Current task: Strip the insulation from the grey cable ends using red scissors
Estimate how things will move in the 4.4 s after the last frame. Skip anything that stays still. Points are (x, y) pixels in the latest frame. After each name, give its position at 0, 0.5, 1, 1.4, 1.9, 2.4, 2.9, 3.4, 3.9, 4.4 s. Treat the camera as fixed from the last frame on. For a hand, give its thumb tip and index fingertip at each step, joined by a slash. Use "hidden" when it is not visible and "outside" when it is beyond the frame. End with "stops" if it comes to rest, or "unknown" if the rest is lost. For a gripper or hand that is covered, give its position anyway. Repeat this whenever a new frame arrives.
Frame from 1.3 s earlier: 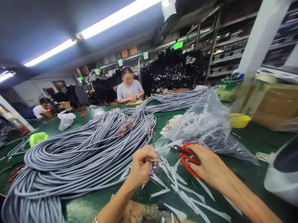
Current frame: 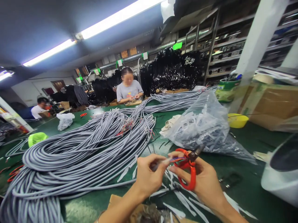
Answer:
red-handled scissors: (189, 165) (189, 166) (191, 159) (186, 163) (181, 174) (182, 178) (189, 160) (175, 178) (167, 187) (185, 161)
grey cable: (159, 164) (159, 165) (158, 162) (151, 159) (151, 163) (152, 164) (147, 155) outside outside hidden
left hand: (168, 160)/(170, 163) (172, 160)/(168, 160) (169, 162)/(166, 161) (162, 160)/(152, 163) (162, 160)/(154, 167) (164, 162)/(152, 165) (162, 152)/(155, 149) outside outside (112, 204)/(120, 204)
right hand: (169, 166)/(174, 161) (169, 161)/(180, 164) (171, 157)/(180, 160) (169, 160)/(177, 163) (167, 166)/(177, 174) (169, 168)/(180, 177) (175, 151)/(193, 166) (174, 180)/(175, 185) (163, 190)/(158, 193) (170, 160)/(175, 166)

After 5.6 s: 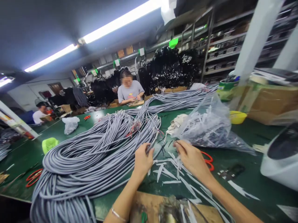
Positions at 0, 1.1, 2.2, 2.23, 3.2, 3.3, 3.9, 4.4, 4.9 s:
grey cable: (150, 147) (156, 156) (159, 158) (159, 158) (156, 152) (157, 153) (160, 157) (156, 154) (159, 157)
left hand: (150, 149)/(151, 147) (156, 157)/(159, 152) (158, 158)/(162, 156) (158, 158)/(162, 156) (156, 152)/(158, 152) (157, 154)/(158, 153) (158, 157)/(164, 159) (156, 153)/(159, 155) (158, 156)/(163, 160)
right hand: (173, 143)/(173, 148) (163, 157)/(163, 166) (164, 159)/(163, 165) (164, 159)/(162, 164) (166, 158)/(164, 164) (166, 157)/(163, 163) (165, 156)/(164, 166) (167, 155)/(166, 160) (164, 157)/(163, 165)

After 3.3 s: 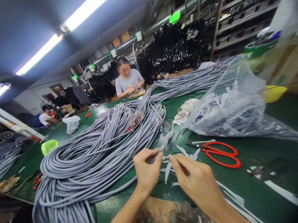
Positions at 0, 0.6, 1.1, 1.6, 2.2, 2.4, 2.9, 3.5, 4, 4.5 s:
grey cable: (161, 151) (165, 157) (160, 152) (163, 156) (139, 146) (151, 153) (160, 156) (162, 153) (157, 156) (161, 154)
left hand: (160, 152)/(162, 151) (162, 157)/(170, 158) (160, 152)/(164, 153) (162, 155)/(169, 159) (150, 144)/(152, 152) (155, 146)/(158, 153) (162, 153)/(163, 165) (166, 153)/(163, 157) (156, 148)/(160, 154) (167, 156)/(165, 150)
right hand: (172, 157)/(170, 164) (171, 156)/(171, 168) (173, 154)/(173, 160) (170, 157)/(169, 166) (161, 200)/(157, 203) (169, 156)/(166, 161) (168, 155)/(167, 158) (165, 153)/(163, 153) (163, 159)/(161, 162) (184, 139)/(181, 142)

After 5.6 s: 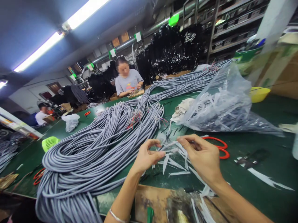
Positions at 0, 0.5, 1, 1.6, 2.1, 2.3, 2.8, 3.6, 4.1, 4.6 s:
grey cable: (159, 149) (156, 152) (159, 152) (160, 152) (158, 153) (159, 152) (149, 142) (155, 152) (155, 147) (161, 150)
thin black pick: hidden hidden hidden hidden hidden (178, 146) (181, 163) (176, 165) hidden hidden
left hand: (164, 150)/(160, 144) (158, 149)/(161, 149) (161, 151)/(165, 151) (165, 153)/(170, 151) (167, 153)/(154, 158) (165, 153)/(153, 154) (157, 142)/(153, 138) (151, 139)/(151, 147) (154, 141)/(157, 138) (167, 149)/(172, 153)
right hand: (176, 136)/(177, 142) (179, 142)/(179, 146) (171, 148)/(171, 153) (171, 143)/(173, 153) (187, 129)/(185, 134) (168, 150)/(162, 136) (162, 153)/(166, 148) (164, 149)/(162, 155) (163, 150)/(163, 156) (169, 144)/(169, 148)

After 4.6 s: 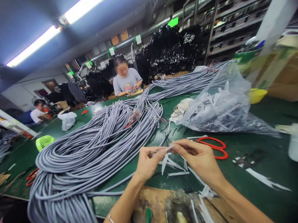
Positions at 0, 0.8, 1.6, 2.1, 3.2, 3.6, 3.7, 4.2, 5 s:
grey cable: (161, 151) (162, 156) (163, 155) (159, 151) (164, 157) (154, 146) (159, 150) (156, 149) (171, 170)
left hand: (168, 150)/(172, 154) (163, 154)/(169, 156) (165, 154)/(170, 155) (160, 149)/(166, 156) (170, 154)/(172, 165) (159, 144)/(160, 144) (164, 149)/(166, 150) (158, 145)/(165, 150) (176, 174)/(185, 176)
right hand: (169, 145)/(169, 148) (167, 146)/(179, 163) (172, 146)/(175, 154) (169, 148)/(168, 161) (173, 146)/(176, 154) (165, 153)/(171, 162) (171, 148)/(172, 156) (177, 140)/(179, 150) (174, 141)/(180, 152)

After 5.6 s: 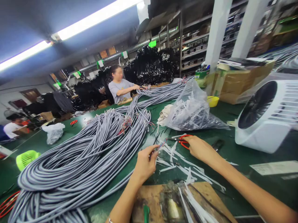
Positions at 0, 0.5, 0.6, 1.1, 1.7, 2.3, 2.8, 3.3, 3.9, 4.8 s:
red-handled scissors: (184, 141) (177, 147) (173, 153) (167, 156) (160, 142) (160, 141) (160, 144) (163, 140) (159, 154) (169, 148)
grey cable: (155, 149) (143, 153) (142, 152) (147, 155) (147, 150) (144, 153) (145, 154) (147, 153) (141, 155) (138, 151)
left hand: (156, 152)/(161, 148) (145, 148)/(148, 154) (145, 149)/(148, 159) (148, 155)/(156, 164) (152, 146)/(151, 154) (135, 139)/(138, 148) (148, 142)/(149, 147) (148, 142)/(145, 145) (144, 151)/(147, 156) (142, 140)/(141, 139)
right hand: (190, 145)/(179, 143) (173, 144)/(173, 146) (165, 152)/(168, 152) (154, 157)/(163, 161) (148, 146)/(156, 145) (149, 144)/(157, 144) (149, 147)/(157, 147) (152, 142)/(159, 143) (153, 151)/(153, 153) (164, 143)/(167, 147)

